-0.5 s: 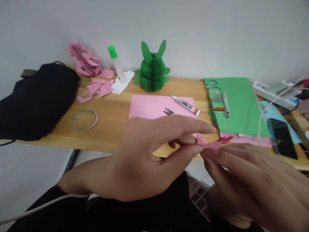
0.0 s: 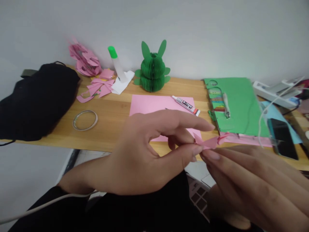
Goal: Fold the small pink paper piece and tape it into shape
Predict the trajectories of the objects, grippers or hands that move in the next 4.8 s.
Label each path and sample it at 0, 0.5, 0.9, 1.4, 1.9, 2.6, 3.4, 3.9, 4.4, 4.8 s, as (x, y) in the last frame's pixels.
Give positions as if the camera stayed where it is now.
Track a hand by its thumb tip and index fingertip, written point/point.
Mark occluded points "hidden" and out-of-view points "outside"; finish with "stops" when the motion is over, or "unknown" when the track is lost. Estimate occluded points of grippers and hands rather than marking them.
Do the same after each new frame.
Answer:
small folded pink paper piece: (210, 141) (211, 142) (212, 142) (211, 141) (211, 141) (211, 143) (218, 142) (210, 139) (201, 133) (201, 134)
left hand: (201, 146)/(220, 134) (196, 145)/(228, 139) (196, 144)/(235, 139) (195, 143)/(222, 137) (197, 146)/(222, 135) (194, 144)/(210, 134) (197, 139)/(208, 137) (194, 142)/(206, 139) (192, 136)/(205, 126) (193, 139)/(205, 127)
right hand: (215, 176)/(206, 150) (211, 175)/(203, 152) (209, 180)/(200, 151) (217, 165)/(200, 152) (212, 162)/(193, 148) (207, 150)/(197, 152) unknown

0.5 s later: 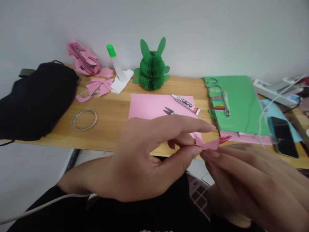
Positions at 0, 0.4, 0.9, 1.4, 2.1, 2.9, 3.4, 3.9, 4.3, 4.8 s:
small folded pink paper piece: (211, 143) (212, 143) (211, 141) (212, 142) (211, 143) (219, 143) (210, 139) (201, 133) stops
left hand: (197, 146)/(229, 140) (197, 145)/(236, 141) (196, 144)/(223, 138) (198, 147)/(223, 137) (195, 145)/(211, 135) (198, 140)/(209, 138) (194, 143)/(207, 140) (192, 137)/(206, 127) stops
right hand: (211, 175)/(204, 152) (209, 180)/(200, 151) (217, 165)/(200, 152) (212, 163)/(193, 148) (208, 150)/(197, 152) unknown

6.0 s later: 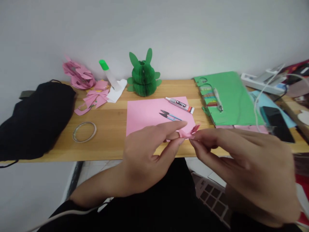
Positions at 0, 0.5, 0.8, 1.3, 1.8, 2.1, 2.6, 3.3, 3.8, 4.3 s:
small folded pink paper piece: (189, 133) (186, 132) (186, 132) (187, 132) (184, 131) (166, 124) (127, 123) (96, 136) (95, 135) (120, 117)
left hand: (180, 136)/(188, 127) (178, 135)/(188, 127) (180, 136)/(185, 125) (178, 135)/(188, 127) (179, 136)/(185, 125) (166, 128)/(164, 119) (128, 123)/(125, 121) (93, 138)/(95, 135) (93, 138)/(93, 135) (113, 123)/(108, 113)
right hand: (194, 138)/(197, 143) (195, 138)/(197, 142) (193, 139)/(195, 141) (191, 139)/(195, 143) (197, 137)/(197, 143) (182, 131)/(181, 132) (157, 109)/(155, 112) (109, 103)/(111, 98) (109, 100)/(112, 96) (131, 118)/(127, 116)

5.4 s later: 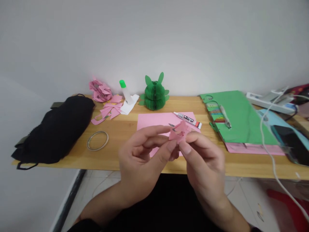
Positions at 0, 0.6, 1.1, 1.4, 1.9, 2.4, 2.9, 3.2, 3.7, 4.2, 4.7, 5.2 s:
small folded pink paper piece: (180, 133) (179, 131) (181, 133) (182, 134) (187, 134) (182, 134) (179, 108) (175, 74) (173, 77) (175, 86) stops
left hand: (175, 142)/(174, 129) (174, 139)/(172, 128) (176, 142)/(174, 130) (178, 142)/(178, 129) (181, 143)/(178, 128) (174, 129)/(175, 128) (177, 101)/(175, 112) (167, 72)/(169, 83) (166, 76)/(170, 86) (170, 80)/(173, 90) (172, 82)/(174, 91) (171, 81)/(178, 91)
right hand: (179, 143)/(176, 148) (178, 141)/(175, 141) (179, 141)/(175, 144) (182, 142)/(177, 148) (199, 144)/(187, 140) (180, 123)/(183, 136) (175, 87)/(178, 110) (195, 53)/(178, 80) (178, 76)/(175, 87) (180, 81)/(178, 95) (178, 85)/(174, 85) (181, 80)/(179, 87)

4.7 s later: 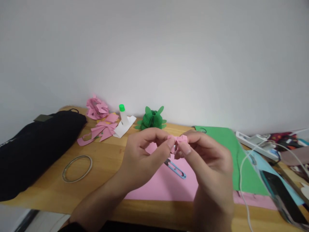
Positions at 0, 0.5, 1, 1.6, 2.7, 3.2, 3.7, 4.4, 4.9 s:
small folded pink paper piece: (178, 143) (178, 145) (180, 144) (176, 137) (184, 140) (185, 140) (185, 141) (182, 143) (184, 148)
left hand: (173, 138)/(174, 150) (172, 138)/(179, 154) (174, 140)/(176, 152) (172, 138)/(173, 147) (170, 139)/(173, 151) (177, 147)/(185, 142) (179, 143)/(182, 142) (177, 139)/(180, 146) (180, 157)/(180, 133)
right hand: (178, 144)/(175, 146) (182, 140)/(179, 149) (193, 137)/(184, 144) (183, 144)/(185, 138) (185, 140)/(190, 130) (188, 139)/(193, 131) (187, 139)/(186, 135) (187, 138)/(183, 137) (187, 137)/(185, 134)

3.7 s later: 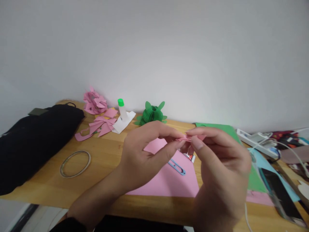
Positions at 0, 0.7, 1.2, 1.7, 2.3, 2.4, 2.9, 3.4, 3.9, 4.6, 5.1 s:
small folded pink paper piece: (189, 139) (186, 140) (188, 147) (148, 161) (149, 166) stops
thin roll of white tape: (75, 164) (75, 164) (75, 164) (75, 164) (75, 164) (75, 164) (45, 222) outside outside outside (153, 227)
blue-handled thread snips: (174, 165) (174, 165) (174, 165) (174, 165) (174, 165) (174, 165) (168, 181) (167, 190) hidden hidden hidden
left hand: (182, 141)/(186, 140) (180, 136)/(183, 144) (183, 156)/(184, 130) unknown
right hand: (191, 137)/(191, 132) (191, 135)/(187, 135) (191, 135)/(189, 131) (142, 159)/(143, 161) (149, 162)/(152, 162) (153, 160)/(155, 160) (180, 172)/(176, 160) (170, 166)/(174, 160) (175, 185)/(172, 180) (159, 221)/(167, 221) (165, 211)/(169, 197)

